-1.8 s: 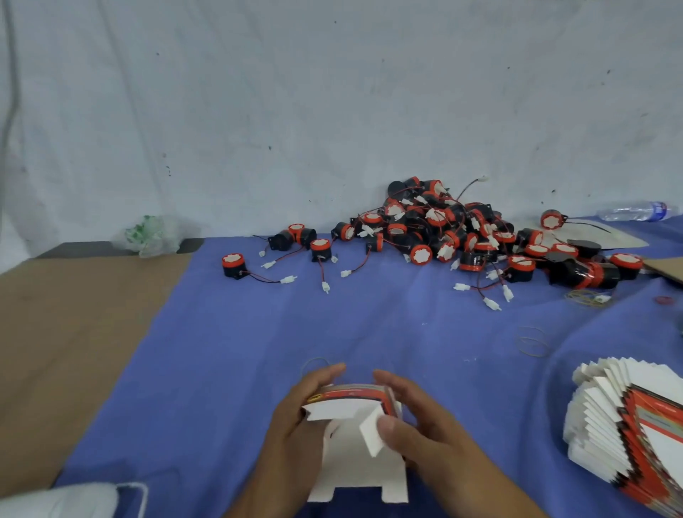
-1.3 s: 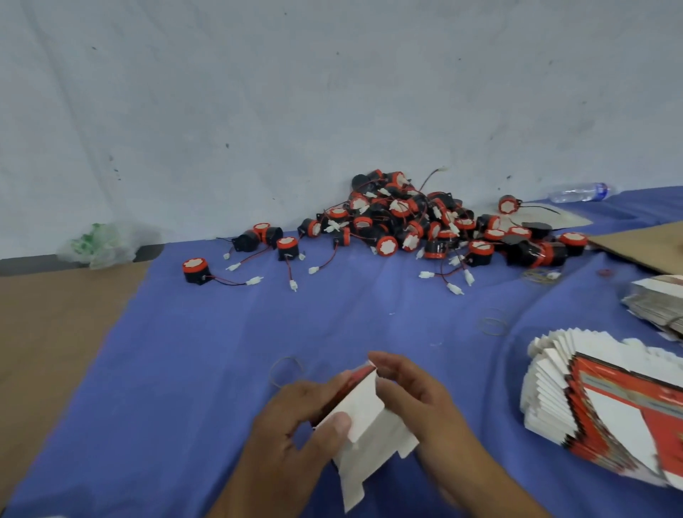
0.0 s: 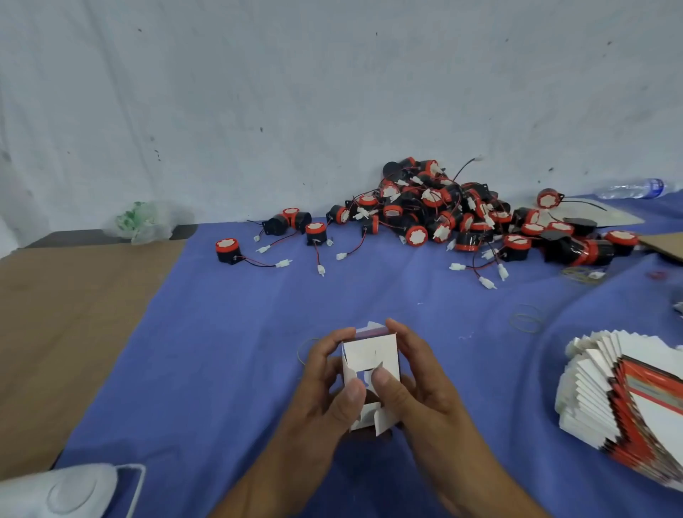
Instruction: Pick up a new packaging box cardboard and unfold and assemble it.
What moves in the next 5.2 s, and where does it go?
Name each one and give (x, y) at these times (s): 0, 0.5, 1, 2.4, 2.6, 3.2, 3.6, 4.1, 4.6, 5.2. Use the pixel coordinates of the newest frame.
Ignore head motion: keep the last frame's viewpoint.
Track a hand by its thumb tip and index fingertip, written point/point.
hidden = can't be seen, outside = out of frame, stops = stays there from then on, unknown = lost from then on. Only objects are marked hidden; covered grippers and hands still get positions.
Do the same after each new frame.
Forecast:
red and white packaging box: (370, 376) (375, 379) (365, 375) (361, 371) (360, 388) (375, 381) (360, 390) (363, 394) (371, 400) (369, 398)
left hand: (368, 380)/(359, 332) (401, 405)/(378, 339) (386, 401)/(364, 344) (349, 348)/(351, 321) (341, 366)/(356, 323) (382, 405)/(393, 341) (379, 403)/(381, 348) (383, 410)/(365, 335) (391, 439)/(376, 341) (401, 418)/(370, 341)
right hand: (374, 371)/(383, 319) (377, 360)/(380, 335) (375, 380)/(368, 330) (372, 397)/(383, 379) (354, 412)/(378, 397) (368, 381)/(373, 342) (369, 379)/(360, 331) (371, 378)/(360, 331) (354, 395)/(361, 345) (368, 376)/(375, 318)

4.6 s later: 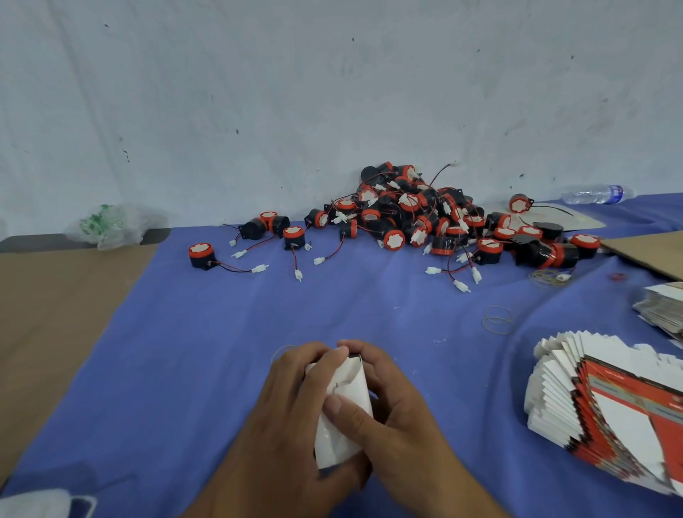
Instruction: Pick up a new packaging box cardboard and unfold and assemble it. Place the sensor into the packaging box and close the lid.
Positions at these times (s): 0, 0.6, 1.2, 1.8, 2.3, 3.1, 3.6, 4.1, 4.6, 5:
red and white packaging box: (341, 409) (340, 407) (331, 398) (337, 414) (341, 385) (347, 382) (305, 368) (305, 372) (331, 397) (303, 395)
red and black wired sensor: (293, 237) (293, 237) (293, 237) (293, 237) (293, 237) (293, 237) (293, 237) (282, 246) (380, 347) (388, 376)
left hand: (362, 448)/(347, 348) (372, 426)/(341, 348) (358, 431)/(327, 341) (374, 425)/(333, 352) (338, 408)/(334, 360) (347, 411)/(325, 383) (316, 398)/(291, 357) (315, 401)/(289, 370) (328, 432)/(312, 375) (298, 431)/(282, 373)
right hand: (324, 405)/(332, 353) (338, 384)/(345, 325) (336, 386)/(340, 332) (323, 403)/(329, 341) (351, 418)/(322, 358) (373, 368)/(380, 330) (353, 291)/(372, 328) (311, 282)/(310, 288) (385, 337)/(386, 304) (383, 367)/(362, 345)

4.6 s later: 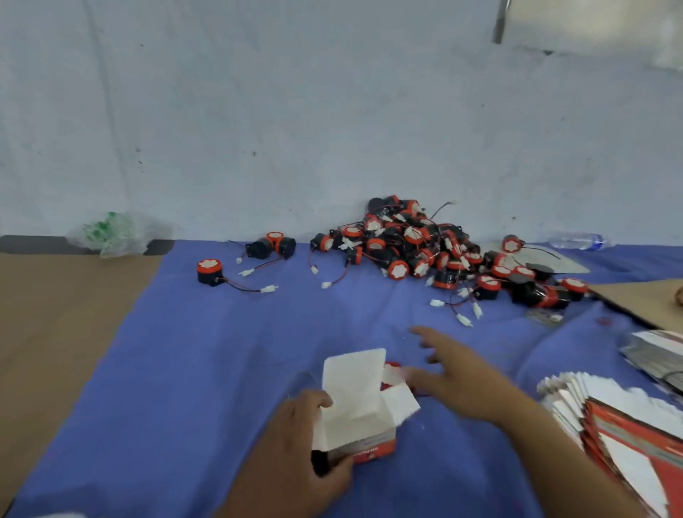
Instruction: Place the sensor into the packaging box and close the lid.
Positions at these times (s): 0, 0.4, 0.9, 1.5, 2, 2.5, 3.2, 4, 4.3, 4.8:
red and white packaging box: (356, 427) (329, 424) (341, 433) (327, 427) (343, 428) (342, 430) (350, 433) (352, 430) (351, 427) (346, 427)
red and black wired sensor: (393, 377) (404, 408) (356, 379) (326, 420) (335, 419) (335, 421) (347, 425) (344, 423) (343, 419) (340, 417)
left hand: (354, 463)/(338, 404) (324, 461)/(309, 400) (343, 467)/(325, 410) (342, 453)/(347, 390) (337, 457)/(348, 411) (340, 457)/(342, 409) (350, 464)/(355, 416) (353, 429)/(318, 394) (336, 415)/(305, 408) (350, 421)/(325, 386)
right hand: (403, 368)/(403, 336) (405, 399)/(381, 376) (356, 407)/(350, 364) (328, 427)/(326, 406) (413, 347)/(408, 335) (361, 390)/(347, 394) (370, 394)/(375, 392) (359, 394)/(376, 375) (360, 391)/(385, 391) (364, 388)/(344, 388)

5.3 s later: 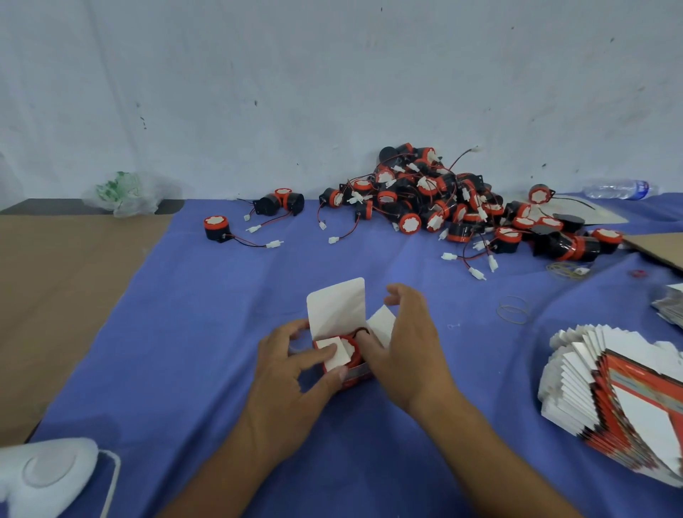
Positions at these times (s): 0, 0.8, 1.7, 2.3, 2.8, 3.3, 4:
red and white packaging box: (347, 356) (344, 362) (348, 369) (347, 365) (332, 357) (336, 357) (340, 355)
red and black wired sensor: (351, 350) (341, 361) hidden hidden hidden hidden hidden
left hand: (340, 371)/(339, 345) (325, 354)/(304, 314) (342, 381)/(339, 345) (322, 361)/(335, 338) (315, 353)/(330, 344) (325, 356)/(332, 345) (331, 367)/(339, 343)
right hand: (362, 327)/(382, 289) (362, 323)/(345, 333) (352, 371)/(335, 342) (356, 357)/(338, 336) (352, 347)/(336, 334) (351, 347)/(339, 329) (347, 351)/(342, 345)

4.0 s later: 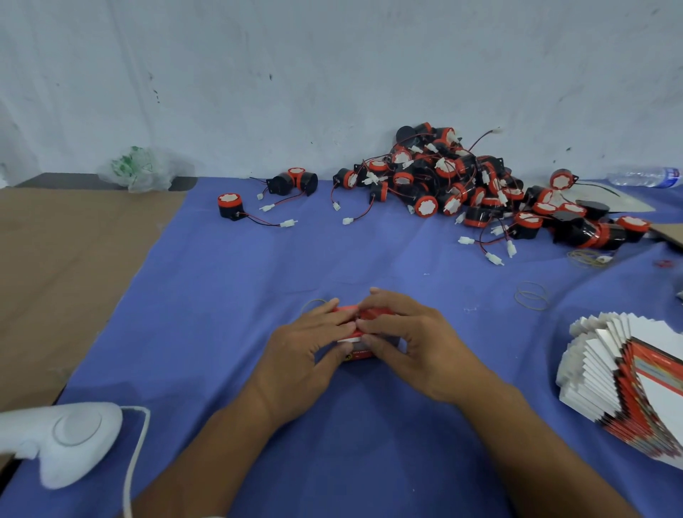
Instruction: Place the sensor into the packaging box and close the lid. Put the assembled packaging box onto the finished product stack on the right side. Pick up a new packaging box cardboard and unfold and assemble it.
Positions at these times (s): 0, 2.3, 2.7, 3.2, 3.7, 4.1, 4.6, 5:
fanned stack of flat box cardboards: (626, 385) (626, 385) (655, 384) (602, 393) (480, 384) (461, 407) (466, 409) (466, 406)
red and white packaging box: (658, 374) (658, 374) outside (614, 359) (467, 362) (462, 359) (470, 352) (475, 339)
left hand: (348, 344)/(356, 321) (347, 349)/(353, 353) (346, 346)/(350, 350) (353, 347)/(358, 339) (387, 352)/(404, 344) (390, 354)/(414, 337) (409, 371)/(425, 360) (390, 357)/(392, 367)
right hand: (365, 329)/(359, 323) (597, 415)/(619, 345) (648, 402)/(641, 385) (555, 388)/(543, 371) (400, 412)/(410, 357) (492, 373)/(480, 326) (499, 334)/(506, 365) (514, 335)/(532, 366)

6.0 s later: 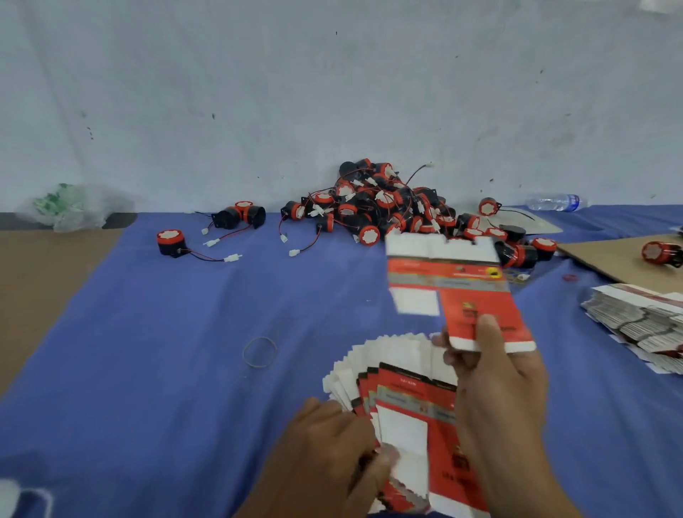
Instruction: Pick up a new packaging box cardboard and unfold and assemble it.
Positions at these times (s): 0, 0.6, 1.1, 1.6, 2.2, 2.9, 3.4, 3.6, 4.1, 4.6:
fanned stack of flat box cardboards: (411, 422) (464, 391) (495, 382) stops
red and white packaging box: (454, 286) (245, 336) (342, 351) (324, 378) (316, 363) (351, 374) (318, 409) (340, 404) (326, 398) (343, 396)
left hand: (393, 452)/(365, 465) (228, 350)/(241, 342) (321, 434)/(357, 355) (330, 388)/(326, 338) (313, 397)/(305, 328) (310, 375)/(312, 326) (315, 373)/(315, 329) (335, 400)/(334, 343) (316, 381)/(314, 350) (356, 462)/(322, 333)
right hand: (480, 317)/(455, 320) (374, 449)/(360, 400) (341, 361)/(331, 318) (302, 410)/(329, 321) (334, 385)/(326, 340) (366, 341)/(353, 330) (321, 380)/(307, 358) (348, 357)/(331, 357) (337, 363)/(320, 365) (358, 357)/(344, 357)

